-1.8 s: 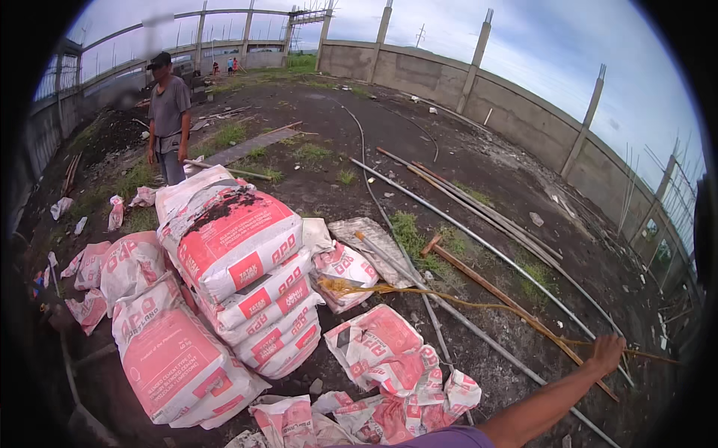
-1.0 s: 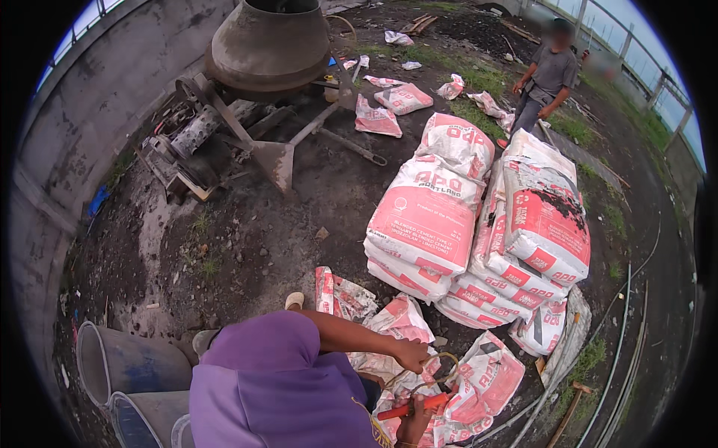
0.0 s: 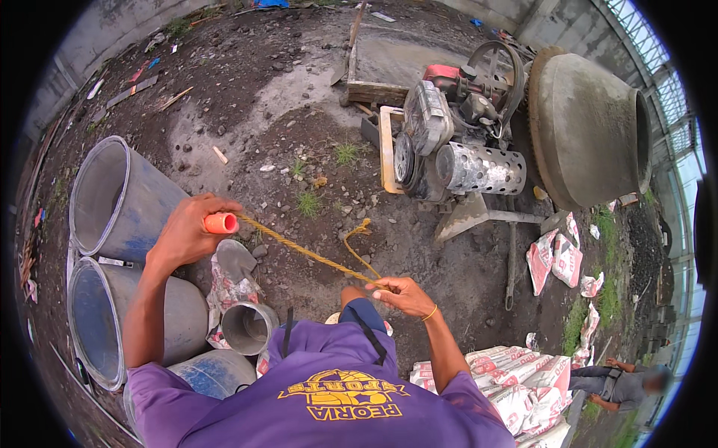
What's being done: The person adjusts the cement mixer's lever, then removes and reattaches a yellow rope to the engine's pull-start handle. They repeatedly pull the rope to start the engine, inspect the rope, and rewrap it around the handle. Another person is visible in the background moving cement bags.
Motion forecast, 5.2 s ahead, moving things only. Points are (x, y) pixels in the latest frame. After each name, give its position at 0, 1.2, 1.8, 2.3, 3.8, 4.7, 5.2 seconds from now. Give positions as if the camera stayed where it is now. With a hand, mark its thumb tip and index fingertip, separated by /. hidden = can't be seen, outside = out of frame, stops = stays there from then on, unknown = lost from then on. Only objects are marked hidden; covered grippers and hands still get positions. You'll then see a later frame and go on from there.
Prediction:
yellow starter rope with orange pipe handle: (241, 222) (335, 113) (383, 113) (398, 124) (402, 129) (354, 71) (301, 110)
left hand: (226, 231)/(234, 212) (335, 119)/(332, 121) (384, 114)/(380, 112) (403, 122)/(400, 120) (397, 121)/(391, 117) (345, 81)/(367, 87) (306, 115)/(296, 123)
right hand: (375, 296)/(368, 288) (344, 131)/(344, 137) (357, 148)/(361, 152) (408, 182)/(408, 186) (402, 190)/(405, 192) (338, 75)/(342, 81) (256, 148)/(263, 148)

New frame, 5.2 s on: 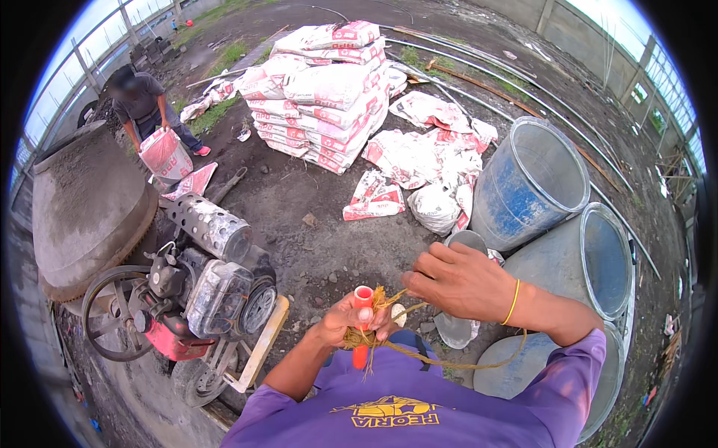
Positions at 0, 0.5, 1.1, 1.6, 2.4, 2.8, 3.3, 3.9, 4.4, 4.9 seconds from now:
yellow starter rope with orange pipe handle: (365, 330) (427, 167) (301, 83) (254, 84) (223, 87) (223, 113) (238, 105) (261, 56) (252, 80) (260, 84)
left hand: (363, 312)/(374, 323) (446, 155)/(443, 176) (281, 63)/(294, 66) (242, 73)/(236, 80) (206, 83)/(204, 87) (204, 89)/(203, 85) (220, 85)/(220, 83) (248, 52)/(253, 53) (256, 70)/(247, 80) (254, 79)/(251, 85)
right hand: (429, 294)/(424, 283) (461, 151)/(460, 140) (386, 55)/(391, 57) (301, 74)/(305, 77) (256, 62)/(255, 67) (249, 65)/(248, 69) (311, 21)/(307, 23) (299, 56)/(295, 63) (264, 76)/(258, 77) (264, 80)/(258, 84)

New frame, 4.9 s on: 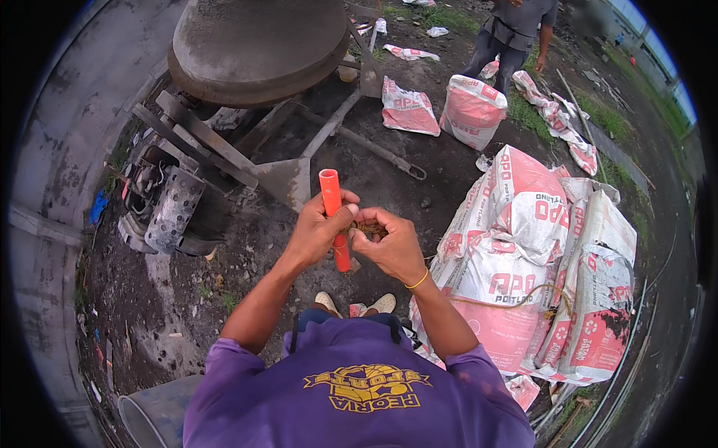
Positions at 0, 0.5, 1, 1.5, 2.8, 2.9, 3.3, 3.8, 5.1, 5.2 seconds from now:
yellow starter rope with orange pipe handle: (341, 227) (254, 253) (166, 329) (146, 346) (142, 343) (141, 344) (151, 360) (150, 351) (191, 332) (190, 331)
left hand: (353, 210)/(353, 204) (255, 266)/(250, 229) (168, 339)/(160, 309) (131, 334)/(144, 326) (145, 348)/(137, 332) (141, 349)/(135, 335) (140, 352)/(147, 345) (141, 345)/(149, 338) (193, 335)/(183, 313) (191, 332)/(180, 312)
right hand: (354, 232)/(354, 218) (266, 258)/(267, 230) (173, 333)/(171, 320) (150, 343)/(142, 334) (143, 349)/(146, 341) (143, 348)/(146, 339) (153, 361)/(150, 351) (153, 355)/(151, 344) (196, 335)/(182, 322) (197, 335)/(185, 319)

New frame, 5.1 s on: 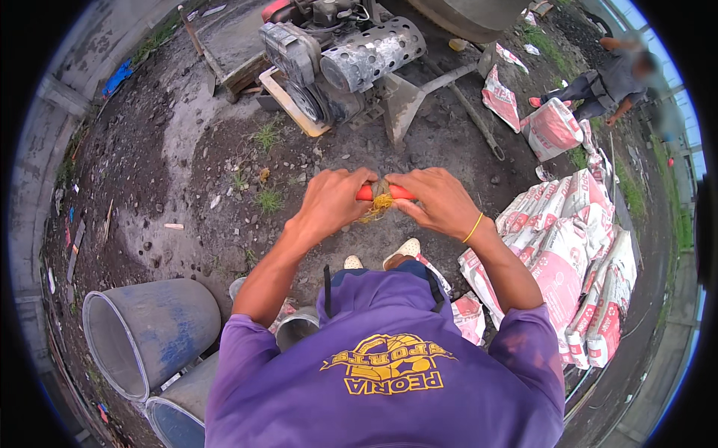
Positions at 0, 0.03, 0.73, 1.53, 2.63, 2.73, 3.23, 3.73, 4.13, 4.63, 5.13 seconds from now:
yellow starter rope with orange pipe handle: (380, 194) (382, 192) (450, 163) (488, 150) (417, 185) (379, 193) (181, 214) (154, 150) (143, 91) (179, 41) (170, 75)
left hand: (366, 201)/(368, 166) (367, 196)/(369, 162) (450, 166)/(442, 169) (461, 181)/(463, 159) (406, 199)/(403, 185) (366, 208)/(363, 194) (181, 227)/(170, 217) (148, 158)/(145, 145) (138, 97)/(137, 91) (176, 56)/(190, 36) (190, 47)/(184, 52)
right hand: (402, 199)/(389, 174) (405, 198)/(397, 172) (457, 173)/(454, 152) (497, 139)/(484, 139) (423, 165)/(404, 171) (386, 172)/(368, 179) (178, 210)/(181, 197) (148, 130)/(150, 151) (145, 73)/(144, 88) (179, 15)/(183, 24) (121, 427)/(171, 411)

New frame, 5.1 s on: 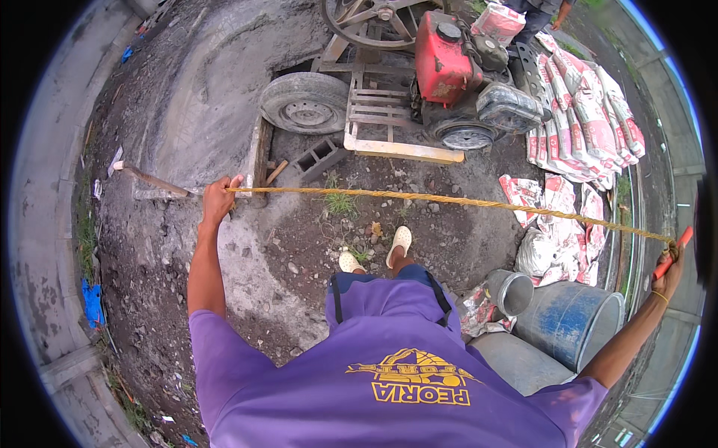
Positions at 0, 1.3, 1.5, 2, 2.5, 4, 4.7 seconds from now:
yellow starter rope with orange pipe handle: (494, 205) (530, 260) (544, 241) (585, 186) (602, 109) outside outside
left hand: (246, 177)/(232, 193) (540, 250)/(507, 244) (554, 236)/(540, 221) (572, 189)/(569, 202) (612, 117)/(611, 120) (568, 5)/(563, 2) outside
right hand: (681, 239)/(674, 237) (541, 268)/(543, 263) (550, 249)/(552, 244) (601, 178)/(598, 177) (604, 115)/(600, 112) (569, 5)/(564, 2) outside

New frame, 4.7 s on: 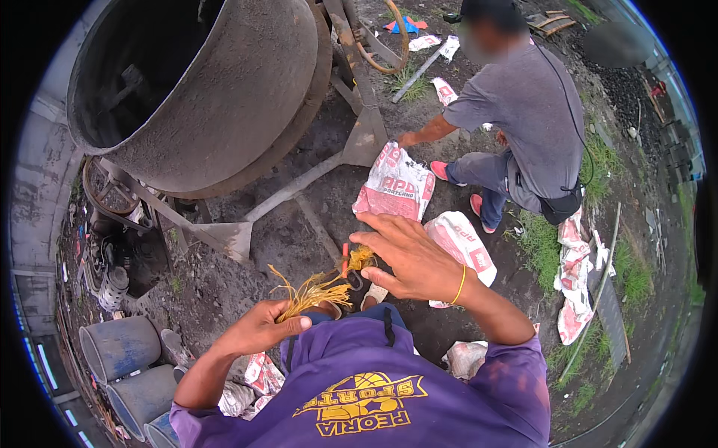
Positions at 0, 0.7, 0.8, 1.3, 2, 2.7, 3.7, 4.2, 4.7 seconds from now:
yellow starter rope with orange pipe handle: (331, 282) (341, 327) (336, 339) (250, 349) (216, 367) (487, 241) (440, 290) (423, 307) (283, 327)
left hand: (310, 327)/(293, 334) (296, 349)/(302, 357) (304, 361)/(306, 364) (229, 405)/(244, 405) (206, 361)/(193, 334) (394, 350)/(354, 313) (397, 270)/(387, 289) (371, 343)/(349, 353) (261, 365)/(273, 376)
right hand: (365, 272)/(360, 239) (378, 326)/(387, 321) (398, 331)/(413, 333) (325, 314)/(340, 323) (264, 401)/(293, 397) (510, 420)/(526, 409) (416, 298)/(408, 286) (479, 311)/(474, 311) (346, 287)/(357, 286)

